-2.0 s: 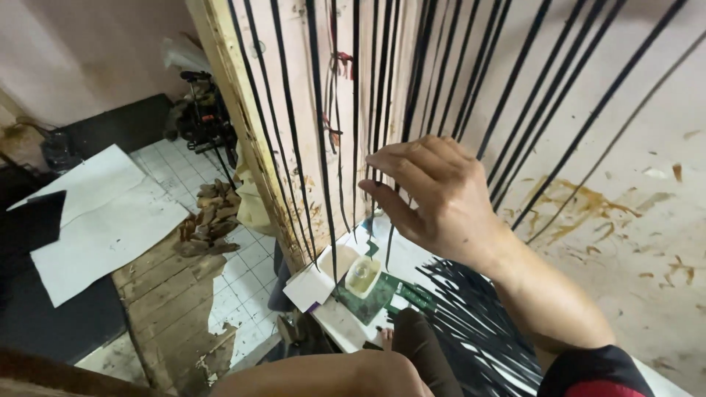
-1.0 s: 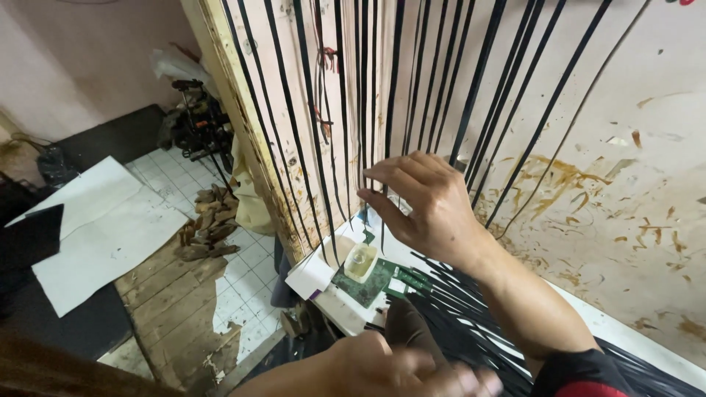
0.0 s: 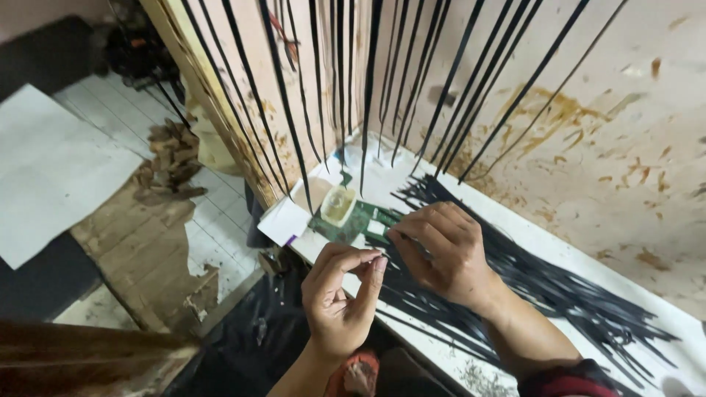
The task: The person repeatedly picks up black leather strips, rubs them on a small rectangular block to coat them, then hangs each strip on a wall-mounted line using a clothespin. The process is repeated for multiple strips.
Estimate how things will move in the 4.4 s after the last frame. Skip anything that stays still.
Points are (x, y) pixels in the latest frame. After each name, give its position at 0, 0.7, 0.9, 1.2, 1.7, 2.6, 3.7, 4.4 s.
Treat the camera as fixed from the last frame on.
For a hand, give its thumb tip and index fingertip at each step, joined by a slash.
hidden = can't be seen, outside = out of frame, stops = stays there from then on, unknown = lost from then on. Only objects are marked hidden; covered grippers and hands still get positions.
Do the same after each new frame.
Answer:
left hand: (380, 263)/(377, 254) (462, 344)/(462, 343) (477, 362)/(477, 358) (493, 381)/(492, 374) outside outside outside (560, 394)/(562, 386)
right hand: (389, 233)/(395, 233) (471, 333)/(478, 338) (482, 350)/(489, 355) (495, 361)/(497, 364) (510, 385)/(513, 388) outside outside (535, 386)/(537, 380)

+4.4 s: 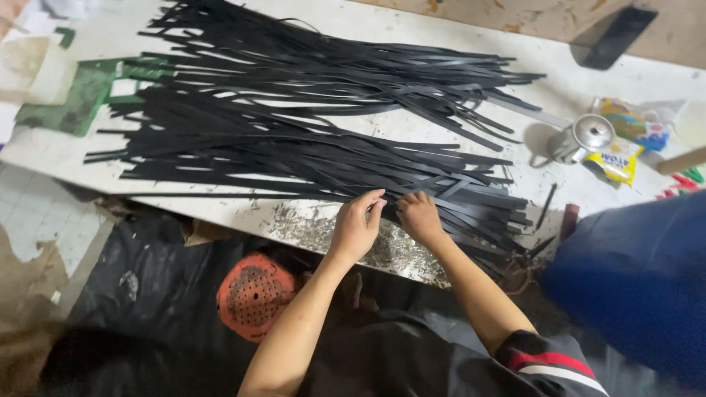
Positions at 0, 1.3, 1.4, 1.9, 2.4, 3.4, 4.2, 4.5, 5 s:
black leather strip: hidden (531, 215) (555, 222) outside outside outside outside outside outside
left hand: (381, 203)/(384, 191) (502, 208)/(517, 204) (518, 209)/(535, 205) outside outside outside outside outside outside
right hand: (399, 214)/(399, 207) (560, 235)/(570, 223) (595, 249)/(601, 238) outside outside outside outside outside outside

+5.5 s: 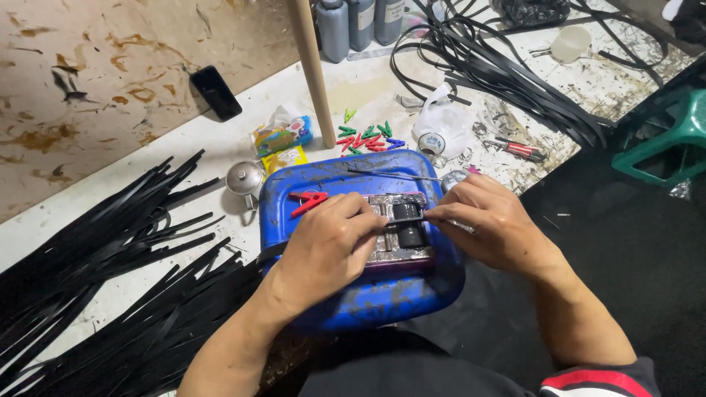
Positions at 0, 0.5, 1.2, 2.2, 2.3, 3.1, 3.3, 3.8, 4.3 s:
black leather strip: (403, 222) (409, 218) (415, 220) (419, 220) (407, 222) (417, 222) (410, 224) (413, 227) (418, 227)
left hand: (374, 229)/(379, 235) (391, 228)/(396, 232) (390, 229)/(396, 230) (393, 229)/(397, 230) (397, 228)/(400, 232) (393, 228)/(398, 228) (394, 230)/(401, 230) stops
right hand: (434, 218)/(431, 218) (425, 216)/(428, 220) (446, 215)/(445, 219) (445, 220)/(447, 221) (422, 222)/(423, 226) (456, 221)/(457, 221) (426, 222)/(429, 226) (426, 224)/(428, 229) (440, 225)/(442, 228)

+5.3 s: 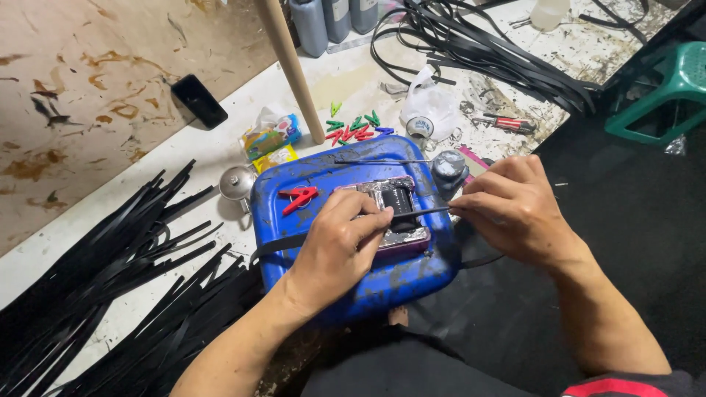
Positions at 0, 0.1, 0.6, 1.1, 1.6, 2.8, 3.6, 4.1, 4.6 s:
right hand: (455, 204)/(457, 207) (443, 207)/(446, 206) (432, 212)/(437, 209) (416, 216)/(422, 215) (414, 212)/(418, 217) (444, 209)/(448, 210) (450, 211)/(454, 211) (450, 211)/(455, 211) (432, 209)/(437, 207)

